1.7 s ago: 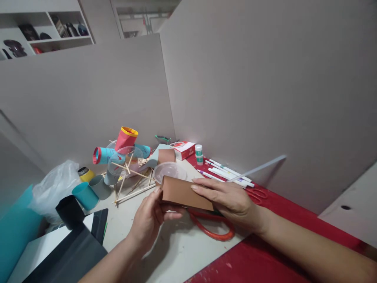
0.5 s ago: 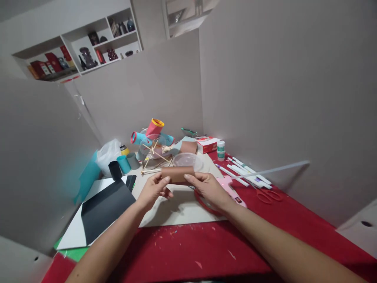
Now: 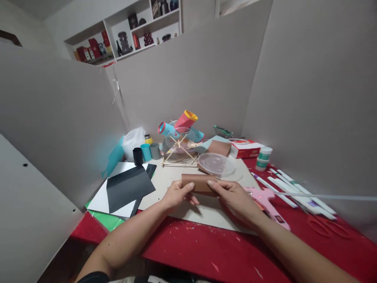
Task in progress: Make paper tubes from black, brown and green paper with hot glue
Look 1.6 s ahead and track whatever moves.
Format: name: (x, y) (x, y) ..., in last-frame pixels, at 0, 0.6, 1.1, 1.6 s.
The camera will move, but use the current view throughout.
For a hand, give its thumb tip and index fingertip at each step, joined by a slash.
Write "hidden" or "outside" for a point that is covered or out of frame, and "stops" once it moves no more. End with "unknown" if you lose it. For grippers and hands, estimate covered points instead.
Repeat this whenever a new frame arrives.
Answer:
brown paper tube: (199, 184) (199, 181) (198, 182) (207, 177)
left hand: (196, 183)/(199, 186) (193, 180)/(196, 184) (194, 182)/(196, 185) (162, 160)/(166, 163)
right hand: (207, 181)/(207, 193) (210, 177)/(213, 192) (204, 184)/(206, 194) (209, 182)/(217, 203)

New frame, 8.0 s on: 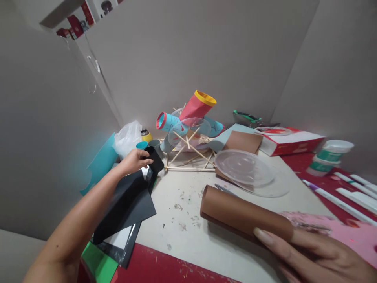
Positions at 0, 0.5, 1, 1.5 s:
black paper tube: (154, 160) (134, 161) stops
left hand: (153, 162)/(146, 166) (136, 161)/(133, 163) (196, 209)/(196, 198) (220, 218)/(226, 222)

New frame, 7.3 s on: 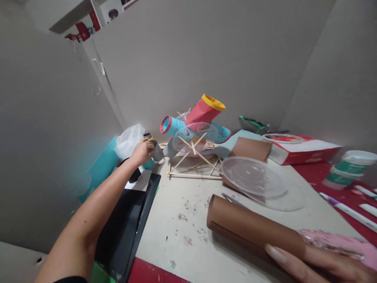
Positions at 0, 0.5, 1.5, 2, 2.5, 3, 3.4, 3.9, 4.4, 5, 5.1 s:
brown paper tube: hidden (253, 226) (241, 224) (240, 226) (236, 227) (237, 226) (233, 222) (236, 221) stops
teal paper tube: (148, 164) (149, 150) (147, 156) stops

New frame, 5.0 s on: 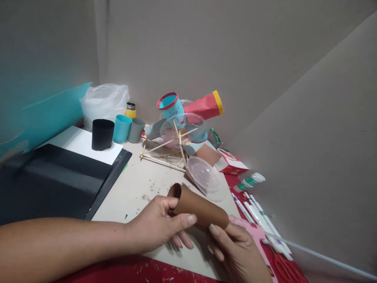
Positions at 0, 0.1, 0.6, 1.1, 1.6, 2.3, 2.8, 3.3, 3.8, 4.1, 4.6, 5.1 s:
left hand: (202, 218)/(201, 221) (201, 215)/(199, 225) (193, 199)/(191, 213) (195, 201)/(188, 214) (197, 205)/(194, 214) (198, 210)/(199, 216) (194, 205)/(192, 209) (197, 207)/(197, 217) (201, 212)/(194, 223) (200, 219)/(197, 209) (194, 218)/(198, 218) (197, 213)/(192, 224)
right hand: (208, 223)/(213, 246) (207, 226)/(212, 249) (238, 223)/(216, 225) (242, 222)/(225, 245) (222, 222)/(232, 257) (216, 216)/(223, 250) (217, 215)/(221, 245) (210, 218)/(216, 248) (208, 220)/(211, 245) (215, 218)/(213, 235) outside/(213, 241) (212, 221)/(210, 237)

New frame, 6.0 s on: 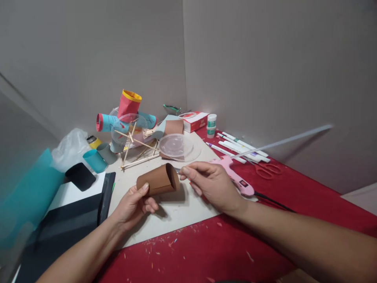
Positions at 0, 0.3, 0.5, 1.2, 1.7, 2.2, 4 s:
brown paper tube: (158, 180) (157, 178) (156, 176) (155, 180) (161, 186) (154, 180) (148, 181)
pink hot glue gun: (230, 169) (230, 169) (230, 169) (230, 169) (230, 169) (230, 169) (219, 174)
left hand: (151, 185)/(158, 187) (149, 183)/(156, 186) (149, 183)/(156, 184) (153, 196)/(156, 197) (159, 203)/(166, 207) (154, 194)/(156, 199) (144, 182)/(151, 181)
right hand: (181, 169)/(181, 180) (181, 171)/(180, 183) (180, 178)/(180, 190) (187, 170)/(181, 156) (173, 191)/(164, 172) (197, 167)/(189, 167) (199, 188)/(202, 189)

